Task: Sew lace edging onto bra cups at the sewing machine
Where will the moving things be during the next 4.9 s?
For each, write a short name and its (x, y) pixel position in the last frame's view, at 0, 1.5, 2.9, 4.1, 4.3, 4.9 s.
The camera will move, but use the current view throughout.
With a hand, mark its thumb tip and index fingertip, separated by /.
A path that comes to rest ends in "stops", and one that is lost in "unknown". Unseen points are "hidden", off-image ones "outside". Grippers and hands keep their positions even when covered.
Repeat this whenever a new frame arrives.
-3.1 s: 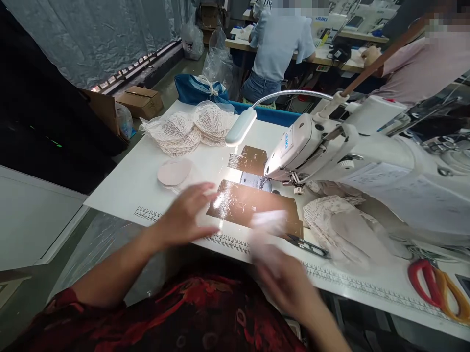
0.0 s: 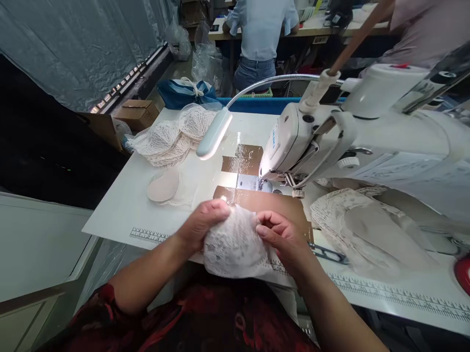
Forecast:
white lace bra cup with pad: (235, 242) (241, 187) (237, 224) (245, 219) (243, 214) (241, 203)
left hand: (229, 208)/(220, 216) (258, 195)/(260, 193) (244, 207)/(243, 204) (252, 210)/(258, 195) (249, 205)/(257, 190) (251, 209)/(252, 203)
right hand: (258, 226)/(257, 225) (271, 206)/(258, 196) (268, 213)/(254, 209) (274, 209)/(262, 199) (272, 207)/(262, 196) (277, 207)/(267, 200)

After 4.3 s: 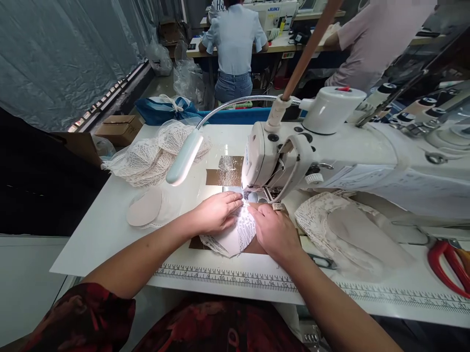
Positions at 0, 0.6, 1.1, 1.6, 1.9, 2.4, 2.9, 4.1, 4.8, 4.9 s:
white lace bra cup with pad: (231, 229) (228, 218) (225, 218) (224, 216) (223, 215) (222, 213) (221, 214) (221, 191) (223, 215) (227, 223)
left hand: (236, 218)/(243, 202) (238, 223)/(238, 216) (231, 219)/(231, 223) (235, 228)/(246, 226) (234, 228)/(246, 227) (236, 229)/(247, 227) (231, 228)/(246, 218) (233, 202)/(245, 200) unknown
right hand: (259, 218)/(248, 207) (263, 218)/(253, 211) (260, 228)/(247, 224) (261, 231)/(252, 233) (260, 231)/(251, 232) (261, 230)/(249, 227) (259, 229)/(251, 229) (258, 216)/(245, 205) (256, 215)/(245, 207) (255, 217)/(245, 211)

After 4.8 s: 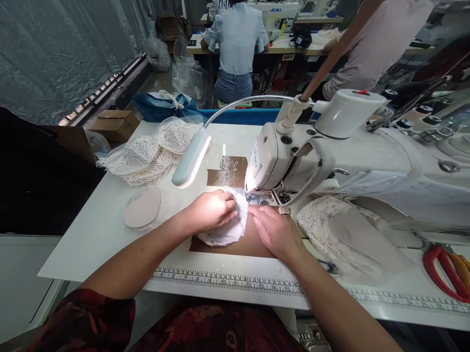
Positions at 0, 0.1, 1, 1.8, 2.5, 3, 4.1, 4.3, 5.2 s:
white lace bra cup with pad: (224, 217) (228, 225) (227, 225) (227, 215) (229, 209) (227, 201) (226, 196) (226, 195) (225, 192)
right hand: (258, 218)/(247, 208) (257, 220)/(247, 213) (260, 221)/(247, 213) (259, 225)/(246, 221) (257, 217)/(247, 207) (257, 217)/(247, 210) (259, 218)/(246, 209) (259, 217)/(247, 206) (256, 224)/(241, 221)

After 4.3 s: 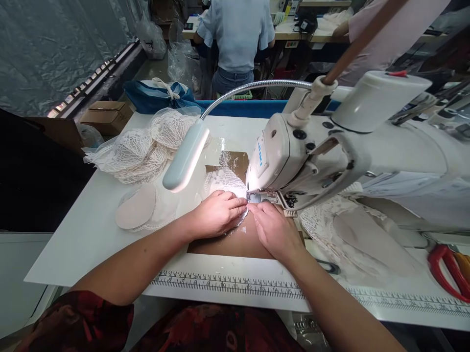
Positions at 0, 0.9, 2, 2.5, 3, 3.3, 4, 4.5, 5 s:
white lace bra cup with pad: (225, 194) (225, 191) (226, 193) (225, 192) (225, 189) (226, 189) (226, 189) (223, 188) (224, 180)
left hand: (241, 218)/(248, 209) (241, 219)/(247, 212) (240, 226)/(244, 221) (241, 219)/(243, 217) (241, 215)/(246, 210) (240, 220)/(245, 213) (243, 218)/(247, 213) (243, 211)/(246, 207) (234, 198)/(237, 192)
right hand: (260, 216)/(247, 205) (257, 224)/(242, 221) (261, 215)/(251, 205) (259, 217)/(247, 211) (260, 214)/(246, 206) (262, 214)/(251, 203) (258, 217)/(247, 208) (260, 216)/(247, 205) (257, 216)/(248, 210)

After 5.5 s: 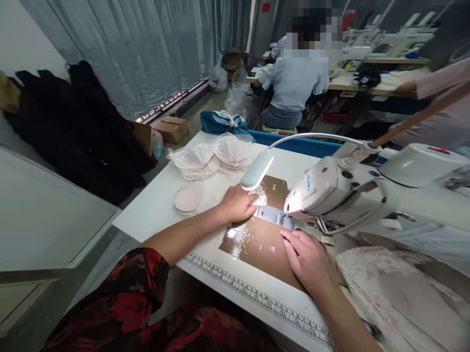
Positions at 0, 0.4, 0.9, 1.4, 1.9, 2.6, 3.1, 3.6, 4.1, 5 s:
white lace bra cup with pad: (192, 198) (178, 202) (249, 264) (263, 259) (260, 255) (257, 246) (259, 238) (255, 234) (254, 233) (255, 238)
left hand: (257, 207)/(257, 200) (183, 198)/(173, 200) (251, 245)/(268, 232) (270, 233)/(281, 226) (274, 240)/(276, 235) (272, 238)/(280, 224) (276, 245)/(282, 233) (272, 242)/(274, 233) (271, 241)/(278, 234) (273, 243)/(281, 227)
right hand: (287, 239)/(280, 232) (288, 241)/(279, 234) (289, 252)/(280, 249) (280, 249)/(279, 253) (282, 245)/(278, 240) (283, 240)/(281, 228) (297, 238)/(287, 231) (293, 241)/(281, 233) (294, 243)/(279, 237) (290, 242)/(278, 228)

